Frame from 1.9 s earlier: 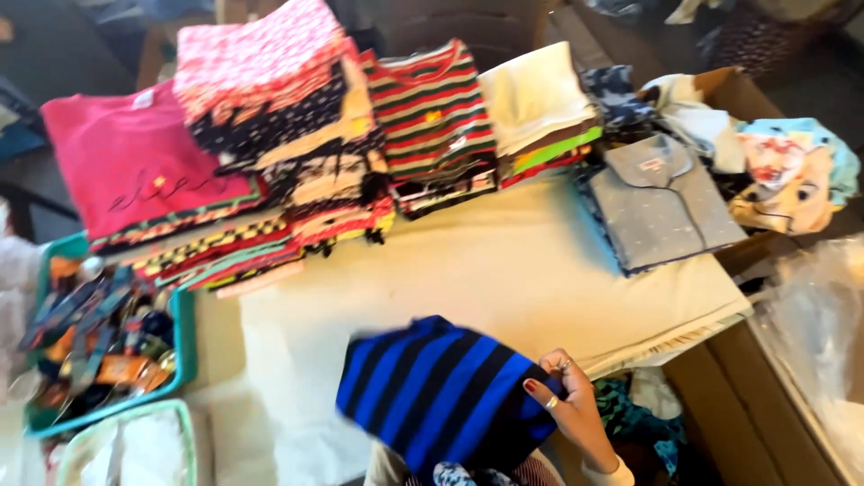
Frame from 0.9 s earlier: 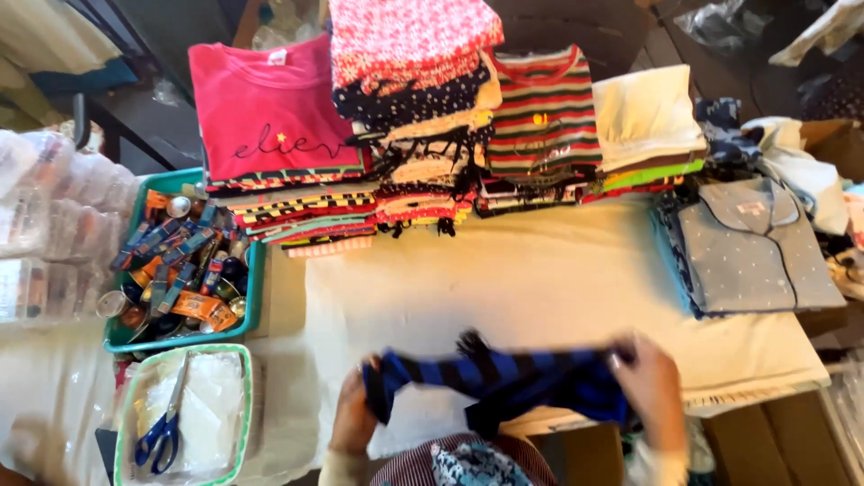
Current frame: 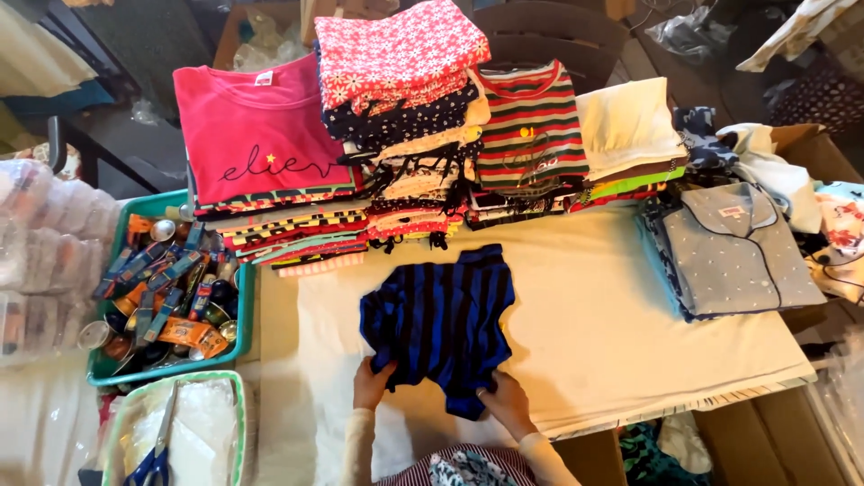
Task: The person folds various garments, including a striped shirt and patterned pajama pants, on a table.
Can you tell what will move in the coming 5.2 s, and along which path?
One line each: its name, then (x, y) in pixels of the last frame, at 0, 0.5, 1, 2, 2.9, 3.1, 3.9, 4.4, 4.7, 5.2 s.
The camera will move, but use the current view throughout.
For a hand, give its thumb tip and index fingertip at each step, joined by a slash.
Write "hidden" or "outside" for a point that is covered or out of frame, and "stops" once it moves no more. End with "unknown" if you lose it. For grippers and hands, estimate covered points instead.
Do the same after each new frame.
blue and black striped shirt: (439, 324) (439, 354) (439, 362) (442, 346) (433, 335) (435, 332) (441, 337) (441, 333) stops
left hand: (388, 362)/(378, 358) (366, 427)/(348, 416) (363, 402)/(351, 388) (350, 291)/(346, 286) (345, 373)/(320, 371) (348, 367)/(331, 375) (346, 409)/(341, 413) (369, 417)/(356, 423) (360, 420)/(353, 421) (361, 427)/(359, 403)
right hand: (481, 389)/(490, 382) (526, 407)/(537, 395) (531, 399)/(538, 389) (506, 266)/(509, 262) (524, 362)/(540, 344) (518, 379)/(537, 374) (535, 400)/(542, 401) (545, 411)/(553, 397) (548, 423)/(537, 400) (550, 419)/(541, 399)

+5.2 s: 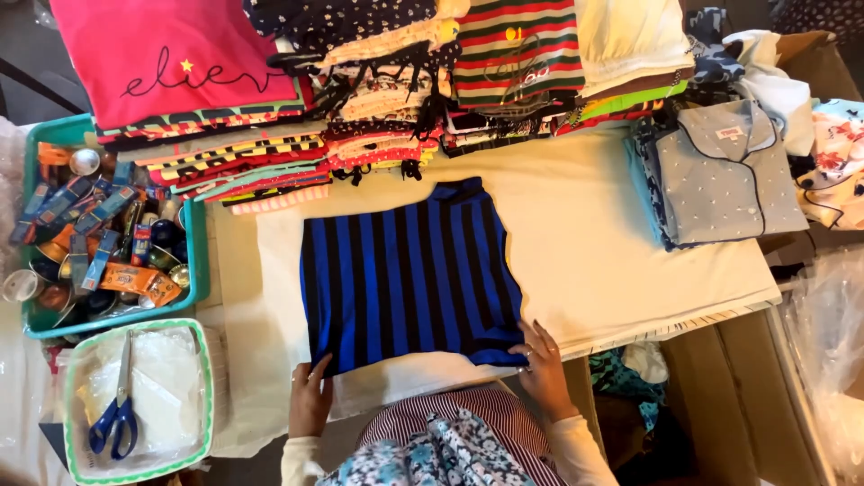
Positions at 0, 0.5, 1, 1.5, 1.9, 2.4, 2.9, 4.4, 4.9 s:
blue and black striped shirt: (410, 279) (406, 265) (407, 262) (409, 271) (410, 273) (407, 277) (425, 288) (415, 290) (418, 286)
left hand: (330, 377)/(327, 354) (312, 318)/(318, 316) (323, 311)/(318, 307) (317, 315)/(309, 313) (390, 332)/(366, 301) (326, 268)/(297, 245) (334, 247)/(332, 235) (328, 263)/(313, 249) (388, 279)/(364, 252)
right hand: (524, 364)/(516, 346) (514, 302)/(506, 291) (514, 296)/(518, 285) (523, 304)/(523, 296) (464, 315)/(474, 280) (482, 243)/(495, 215) (475, 216)/(476, 203) (494, 241)/(509, 225) (451, 273)/(461, 240)

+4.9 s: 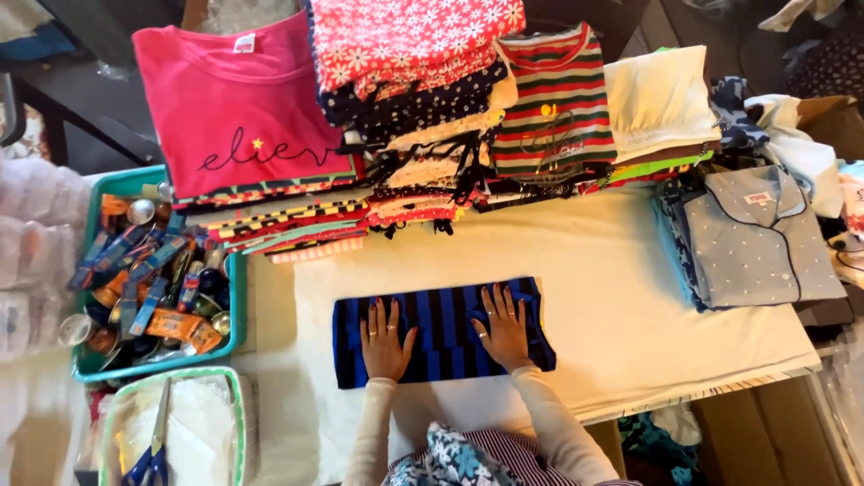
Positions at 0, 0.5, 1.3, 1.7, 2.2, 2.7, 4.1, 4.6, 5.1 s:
blue and black striped shirt: (443, 333) (445, 327) (463, 329) (476, 326) (490, 324) (486, 326) (488, 325) (488, 331) (517, 332)
left hand: (413, 326)/(391, 299) (352, 335)/(325, 335) (399, 339)/(386, 298) (509, 331)/(504, 289) (537, 337)/(536, 298) (440, 291)/(433, 285) (515, 389)/(507, 346) (515, 371)/(514, 355) (466, 347)/(469, 329)
right hand: (474, 320)/(485, 288) (560, 352)/(589, 334) (561, 352)/(592, 337) (560, 351)/(589, 339) (561, 351)/(589, 339) (484, 330)/(498, 298) (522, 306)/(544, 283) (527, 298)/(530, 287) (590, 332)/(563, 315)

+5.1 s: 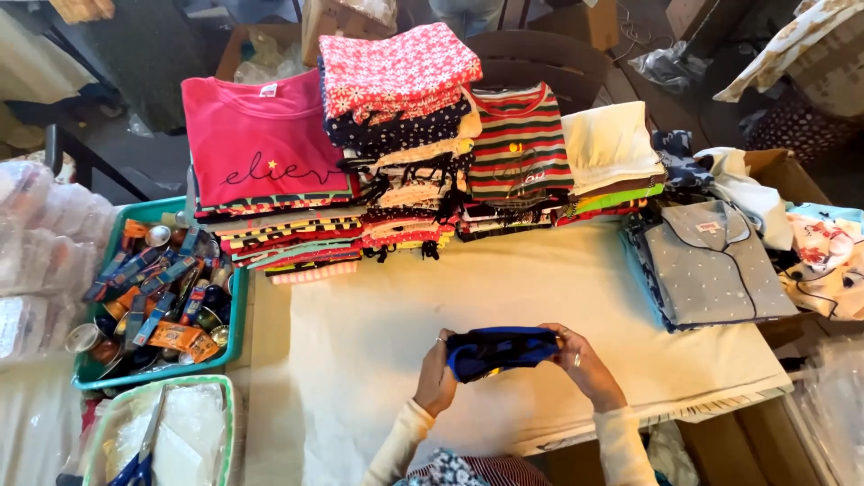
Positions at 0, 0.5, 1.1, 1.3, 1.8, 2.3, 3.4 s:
blue and black striped shirt: (501, 351) (541, 283) (514, 168) (506, 168) (511, 157) stops
left hand: (451, 360)/(454, 343) (476, 277)/(482, 262) (472, 131)/(467, 122) (470, 129)/(457, 112) (505, 164)/(485, 136) (477, 399)/(461, 368) unknown
right hand: (564, 344)/(540, 330) (595, 281)/(594, 264) (540, 138)/(540, 131) (539, 137)/(543, 124) (526, 190)/(529, 157) (572, 427)/(584, 403) outside

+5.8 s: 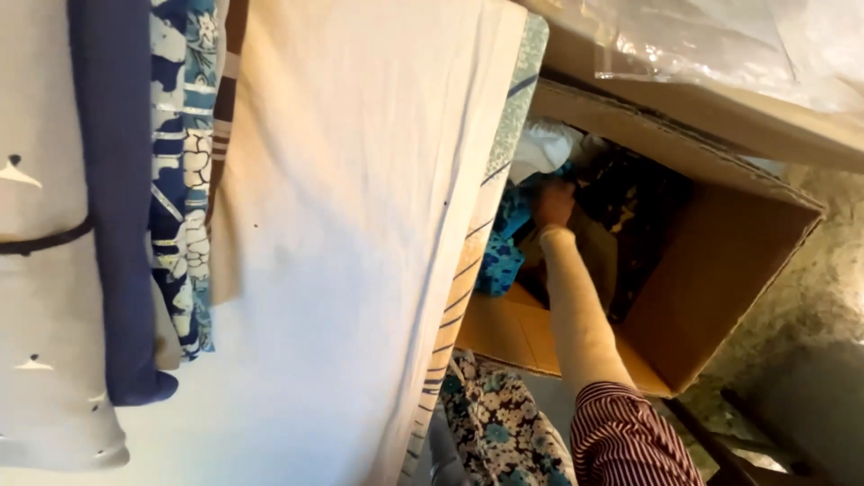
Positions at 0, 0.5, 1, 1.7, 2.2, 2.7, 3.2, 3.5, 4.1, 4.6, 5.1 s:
turquoise patterned pajama shorts: (510, 236) (594, 330) hidden hidden hidden hidden hidden outside outside outside outside
right hand: (536, 192)/(547, 184) (580, 375)/(582, 349) unknown

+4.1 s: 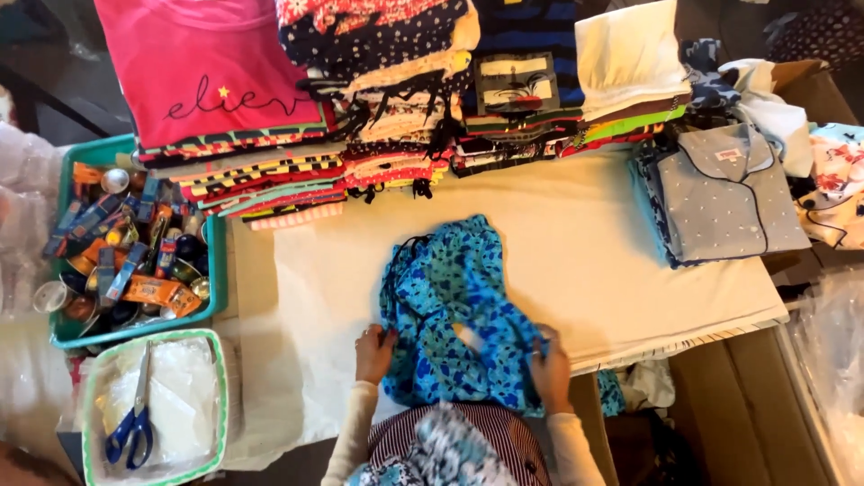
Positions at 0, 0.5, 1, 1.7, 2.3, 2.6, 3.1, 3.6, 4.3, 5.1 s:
turquoise patterned pajama shorts: (456, 317) (469, 324) (474, 326) (476, 326) (481, 329) (473, 331) stops
left hand: (390, 333)/(380, 334) (399, 327)/(383, 312) (457, 338)/(451, 335) (422, 229)/(420, 231) (428, 264)/(439, 253) (430, 255)/(436, 256) (452, 269)/(459, 263) (456, 283)/(455, 264) (454, 276)/(455, 269) (463, 292)/(460, 290)
right hand: (535, 343)/(541, 326) (522, 335)/(531, 320) (439, 307)/(439, 306) (461, 314)/(458, 316) (492, 266)/(483, 265) (493, 250)/(489, 245) (477, 268)/(466, 252) (472, 277)/(466, 269) (467, 272)/(461, 270) (477, 277)/(468, 270)

